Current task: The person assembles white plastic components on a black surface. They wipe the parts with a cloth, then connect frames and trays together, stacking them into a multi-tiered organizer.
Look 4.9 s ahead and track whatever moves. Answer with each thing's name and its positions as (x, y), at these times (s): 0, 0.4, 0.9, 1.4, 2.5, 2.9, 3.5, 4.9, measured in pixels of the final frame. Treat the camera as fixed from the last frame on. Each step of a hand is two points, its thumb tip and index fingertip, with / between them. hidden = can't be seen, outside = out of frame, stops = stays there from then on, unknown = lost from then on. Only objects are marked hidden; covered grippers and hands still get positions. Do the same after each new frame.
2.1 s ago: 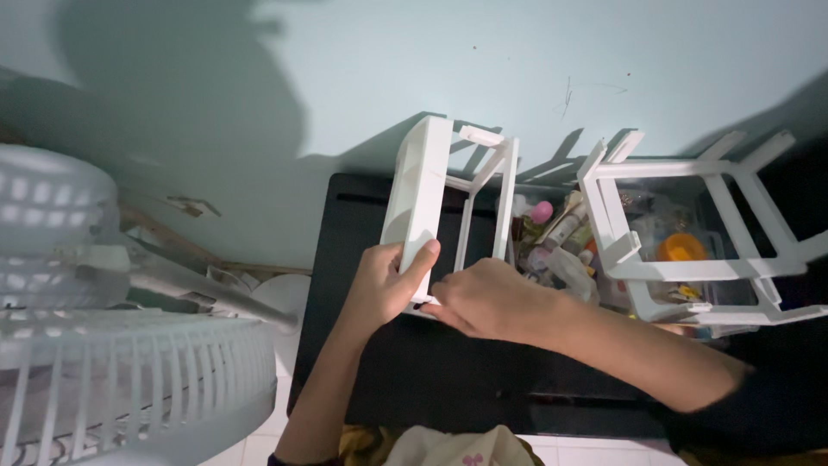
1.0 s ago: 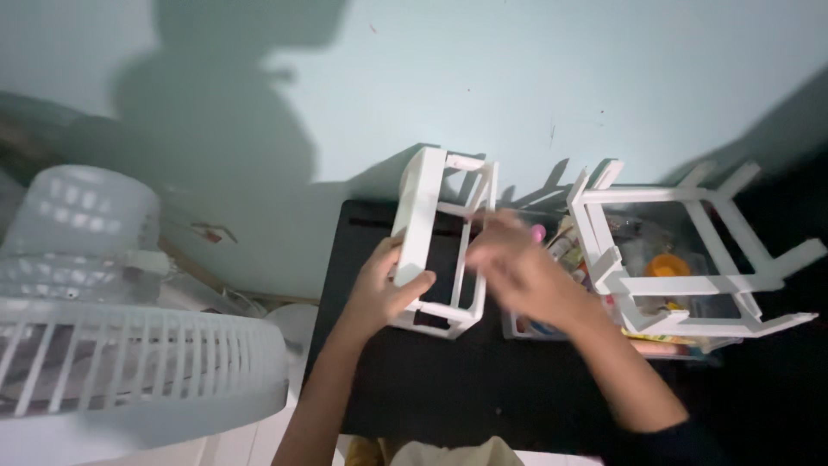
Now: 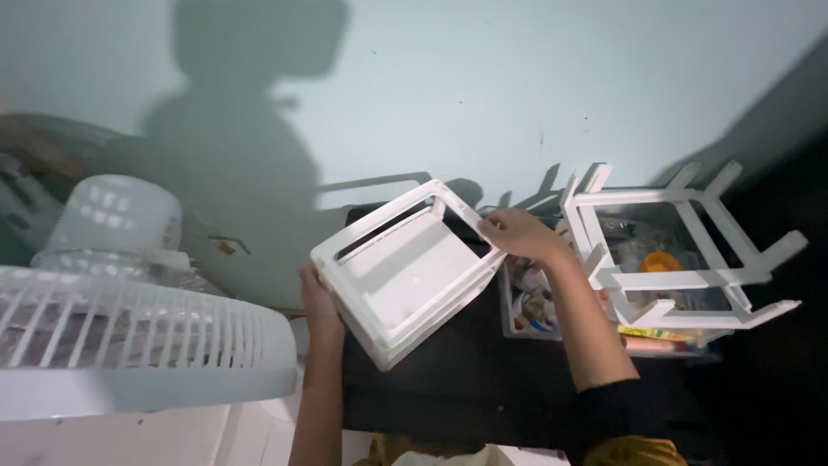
white plastic tray with attached frame: (409, 272) (407, 277) (399, 273) (403, 260) (412, 251) (409, 255) (422, 268) (425, 279)
left hand: (302, 268)/(329, 257) (313, 256)/(297, 242) (482, 318)/(462, 285) (445, 298)/(460, 278) (478, 317)/(440, 294) (431, 303)/(400, 275) (396, 295)/(390, 255) (382, 253)/(377, 238)
right hand: (480, 227)/(485, 237) (453, 209)/(472, 252) (462, 211)/(481, 267) (475, 176)/(501, 157) (462, 231)/(454, 214) (466, 273)/(463, 257) (451, 333)/(471, 300) (414, 305)/(454, 331)

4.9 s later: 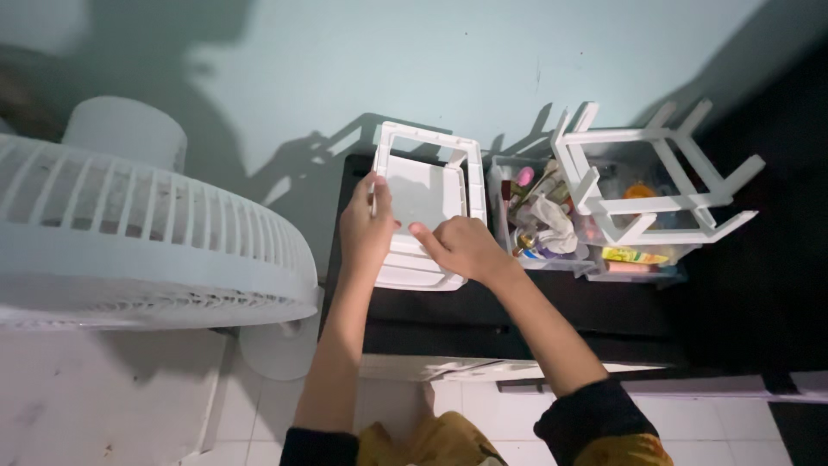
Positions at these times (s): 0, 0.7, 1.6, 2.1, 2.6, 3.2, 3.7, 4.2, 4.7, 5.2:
left hand: (383, 180)/(375, 170) (384, 273)/(347, 255) (347, 224)/(360, 216) (340, 225)/(355, 222) (346, 225)/(360, 224) (344, 223)/(359, 222) (345, 221)/(359, 221) (334, 227)/(331, 217) (412, 253)/(393, 242) (397, 235)/(383, 228)
right hand: (416, 231)/(452, 259) (423, 219)/(439, 257) (461, 190)/(445, 209) (417, 224)/(428, 173) (418, 224)/(468, 160) (405, 226)/(463, 164) (482, 156)/(494, 131) (484, 175)/(497, 183) (478, 202)/(501, 168) (465, 225)/(496, 183)

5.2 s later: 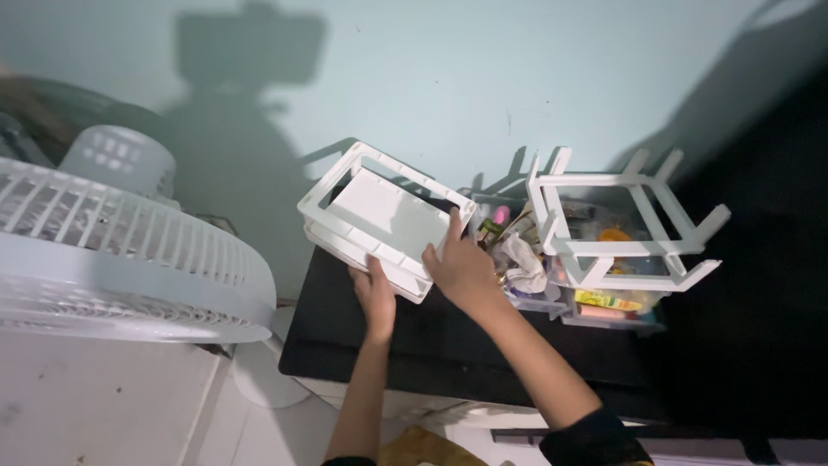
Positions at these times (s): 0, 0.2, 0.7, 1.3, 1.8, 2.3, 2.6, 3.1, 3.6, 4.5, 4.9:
white plastic tray with attached frame: (386, 223) (384, 222) (382, 216) (384, 214) (390, 204) (412, 212) (411, 213) (409, 229) (408, 242) (400, 227) (395, 243)
left hand: (372, 258)/(363, 252) (366, 256)/(359, 248) (350, 245)/(354, 249) (350, 244)/(349, 249) (362, 250)/(360, 263) (422, 225)/(404, 217) (435, 206)/(435, 186) (356, 204)/(361, 181) (352, 220)/(353, 211) (471, 361)/(474, 208) (424, 348)/(455, 210)
right hand: (430, 250)/(463, 212) (420, 248)/(442, 209) (355, 239)/(366, 192) (320, 238)/(330, 174) (377, 239)/(382, 221) (406, 271)/(405, 245) (422, 278)/(422, 267) (512, 235)/(496, 214) (481, 231)/(454, 229) (462, 239)/(470, 211) (457, 242)/(455, 228)

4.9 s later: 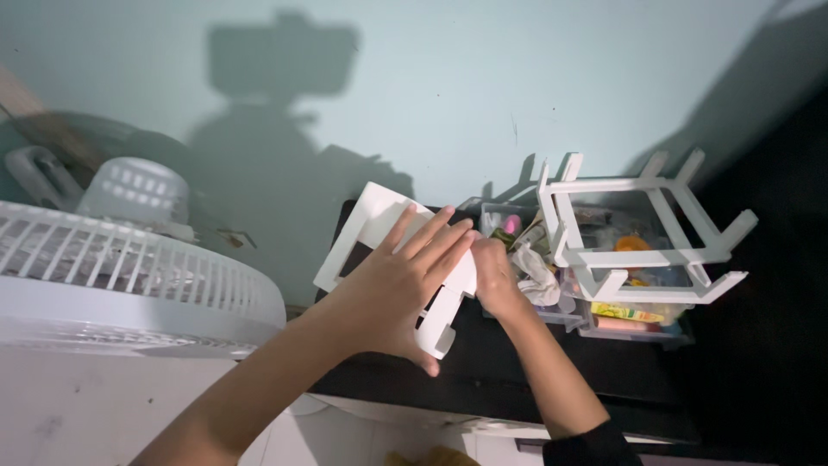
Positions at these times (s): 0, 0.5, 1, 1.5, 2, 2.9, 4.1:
white plastic tray with attached frame: (401, 263) (398, 269) (418, 258) (404, 279) (414, 265) (406, 257) (413, 233)
left hand: (431, 381)/(461, 234) (460, 362)/(468, 245) (443, 301)/(418, 261) (255, 282)/(148, 200) (440, 247)/(362, 156) (428, 230)/(434, 211) (361, 240)/(378, 255)
right hand: (468, 256)/(464, 241) (470, 248)/(474, 235) (504, 193)/(475, 226) (482, 200)/(458, 230) (502, 213)/(476, 238) (475, 287)/(467, 288) (410, 285)/(412, 272)

